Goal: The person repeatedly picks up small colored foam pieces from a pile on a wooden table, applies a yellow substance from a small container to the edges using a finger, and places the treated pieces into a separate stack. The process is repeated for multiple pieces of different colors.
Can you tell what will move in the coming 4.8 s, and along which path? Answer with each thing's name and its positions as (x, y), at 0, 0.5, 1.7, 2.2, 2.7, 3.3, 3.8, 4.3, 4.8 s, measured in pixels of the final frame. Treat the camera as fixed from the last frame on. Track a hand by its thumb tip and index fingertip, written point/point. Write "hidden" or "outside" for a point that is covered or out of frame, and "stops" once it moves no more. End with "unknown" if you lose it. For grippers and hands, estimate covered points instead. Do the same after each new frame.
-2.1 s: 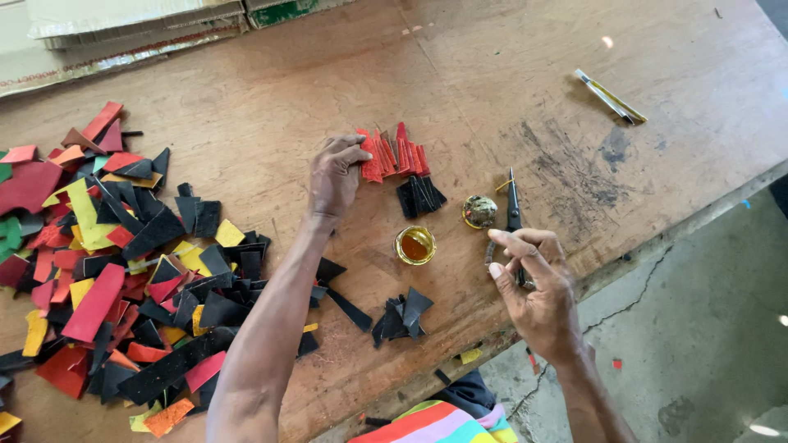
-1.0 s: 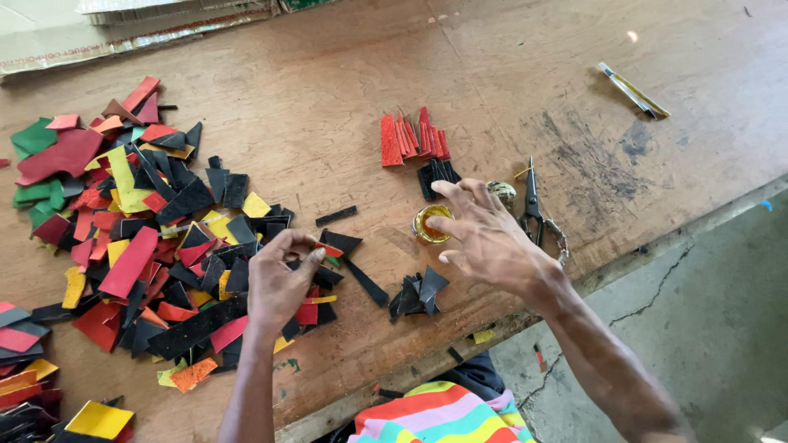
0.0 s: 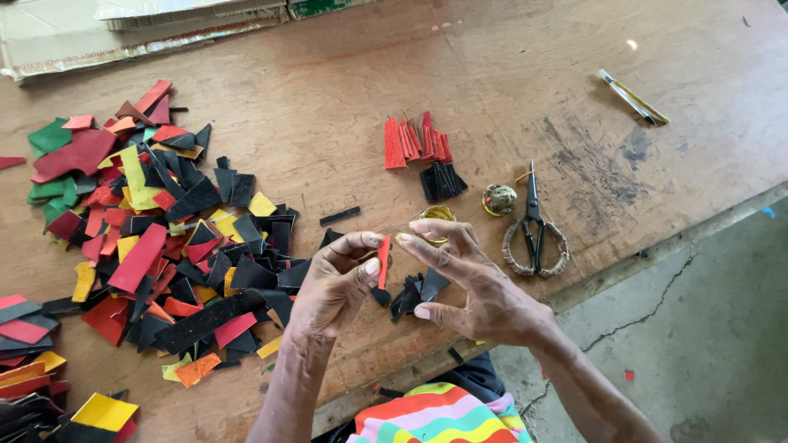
small red foam piece: (383, 261) (382, 258) (397, 269) (395, 266) (395, 265) (401, 220) (405, 235) (392, 202) (395, 135)
left hand: (372, 266)/(375, 243) (372, 260)/(373, 237) (391, 269)/(391, 228) (388, 268)/(387, 229) (389, 270)/(395, 234) (393, 224)/(397, 207) (399, 241)/(409, 223) (392, 215)/(391, 203) (390, 146)/(395, 137)
right hand: (418, 321)/(403, 243) (415, 321)/(394, 273) (423, 284)/(404, 243) (425, 287)/(405, 269) (433, 262)/(400, 244) (457, 245)/(435, 210) (445, 249)/(419, 226) (473, 208)/(461, 165) (483, 214)/(483, 170)

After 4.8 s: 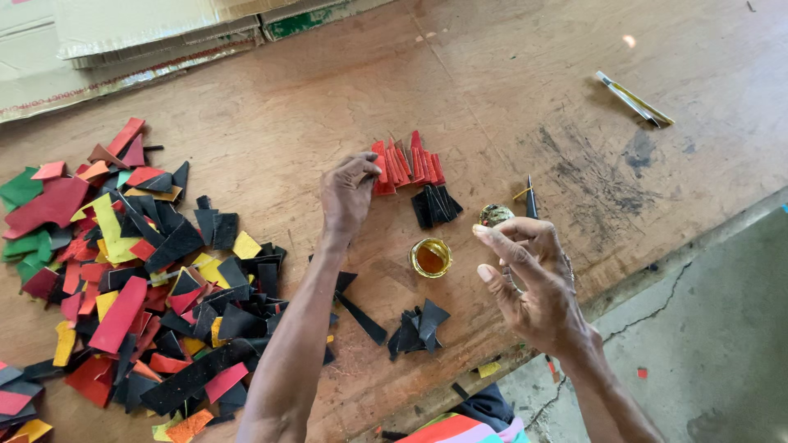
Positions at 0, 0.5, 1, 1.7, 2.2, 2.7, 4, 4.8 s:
yellow foam piece: (246, 246) (246, 246) (243, 256) (319, 282) (379, 310) (377, 310) (387, 308) (371, 284)
left hand: (376, 176)/(380, 168) (359, 189)/(382, 171) (252, 267)/(235, 257) (312, 286)/(295, 273) (369, 320)/(369, 293) (366, 319)/(366, 291) (378, 312)/(384, 294) (366, 292)/(367, 272)
right hand: (474, 265)/(471, 221) (480, 282)/(481, 239) (451, 303)/(442, 256) (445, 300)/(437, 267) (423, 383)/(405, 301) (413, 394)/(390, 335) (421, 325)/(403, 290) (422, 332)/(391, 332)

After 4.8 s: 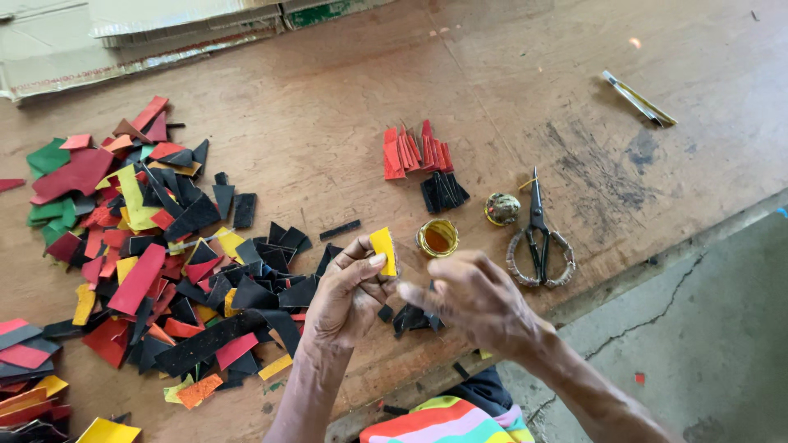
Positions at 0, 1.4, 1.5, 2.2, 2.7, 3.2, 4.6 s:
yellow foam piece: (383, 251) (383, 155) stops
rectangular black foam piece: (244, 210) (244, 210) (244, 210) (244, 210) (244, 210) (251, 206) (341, 249)
left hand: (378, 257)/(380, 239) (310, 187)/(314, 168) (293, 226)/(290, 206) (306, 239)/(305, 221) (153, 206)/(119, 184) (261, 209)/(247, 197) (334, 255)/(323, 236)
right hand: (430, 296)/(403, 286) (468, 289)/(467, 247) (467, 284)/(467, 240) (455, 274)/(451, 229) (459, 275)/(454, 235) (455, 274)/(449, 235) (443, 266)/(435, 236)

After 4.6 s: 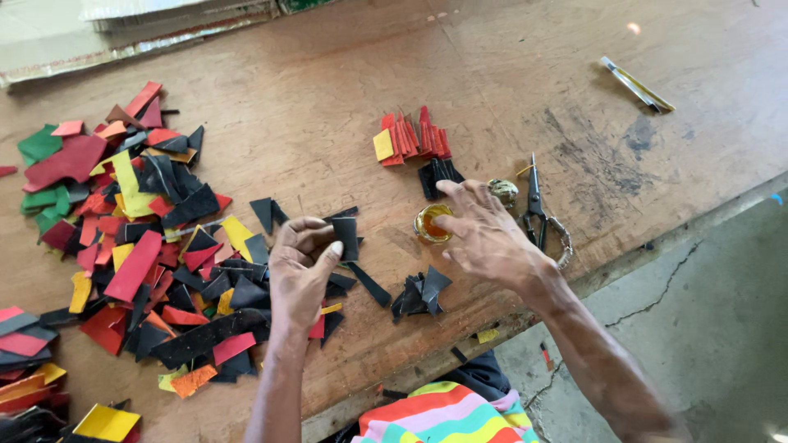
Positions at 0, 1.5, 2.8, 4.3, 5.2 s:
rectangular black foam piece: (345, 237) (390, 256) (392, 262) (389, 247) (436, 166)
left hand: (338, 243)/(327, 224) (380, 261)/(382, 232) (384, 260)/(392, 245) (381, 248)/(385, 233) (423, 184)/(432, 176)
right hand: (447, 255)/(440, 225) (416, 302)/(403, 239) (424, 274)/(410, 233) (427, 266)/(397, 250) (499, 219)/(516, 162)

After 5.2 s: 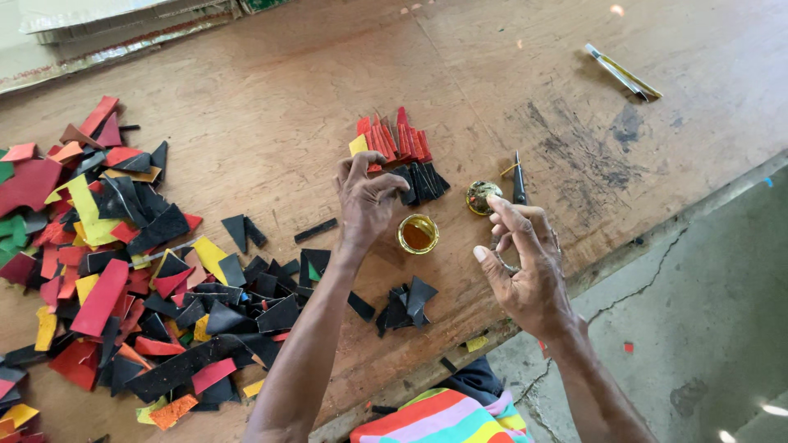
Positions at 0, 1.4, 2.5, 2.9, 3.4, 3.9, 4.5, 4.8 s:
rectangular black foam piece: (404, 185) (396, 201) stops
tapered black foam piece: (235, 230) (270, 243) (372, 292) (370, 281) (360, 272) (359, 272) (355, 288) (338, 288)
left hand: (397, 196)/(405, 188) (281, 253)/(262, 234) (361, 299)/(363, 269) (356, 287)/(358, 258) (347, 277)/(347, 252) (350, 278)/(350, 253) (347, 299)/(346, 250) (333, 298)/(326, 279)
right hand: (471, 241)/(484, 183) (426, 282)/(415, 247) (409, 352)/(386, 275) (411, 343)/(381, 304) (399, 358)/(366, 332) (405, 326)/(368, 311) (431, 269)/(419, 217) (438, 289)/(417, 247)

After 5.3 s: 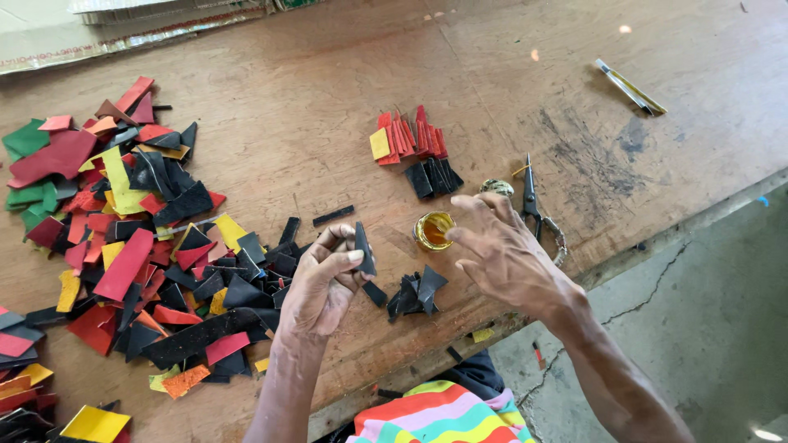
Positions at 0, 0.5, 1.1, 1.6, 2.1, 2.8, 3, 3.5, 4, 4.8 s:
tapered black foam piece: (364, 250) (389, 252) (381, 248) (381, 246) (404, 205) (418, 178) stops
thin black foam strip: (332, 215) (332, 215) (332, 215) (332, 215) (332, 215) (332, 215) (357, 204) hidden hidden hidden
left hand: (356, 255)/(349, 235) (379, 257)/(380, 231) (371, 250)/(372, 224) (374, 246)/(374, 217) (396, 207)/(402, 204) (403, 192)/(418, 186) (358, 207)/(363, 197) (330, 263)/(332, 253) (351, 287)/(369, 277) (356, 261)/(357, 240)
right hand: (462, 268)/(452, 235) (422, 318)/(407, 229) (414, 322)/(392, 258) (409, 334)/(384, 295) (492, 227)/(522, 160) (509, 249)/(532, 185) (507, 252)/(525, 190) (491, 257)/(506, 199) (460, 274)/(449, 235) (460, 268)/(456, 243)

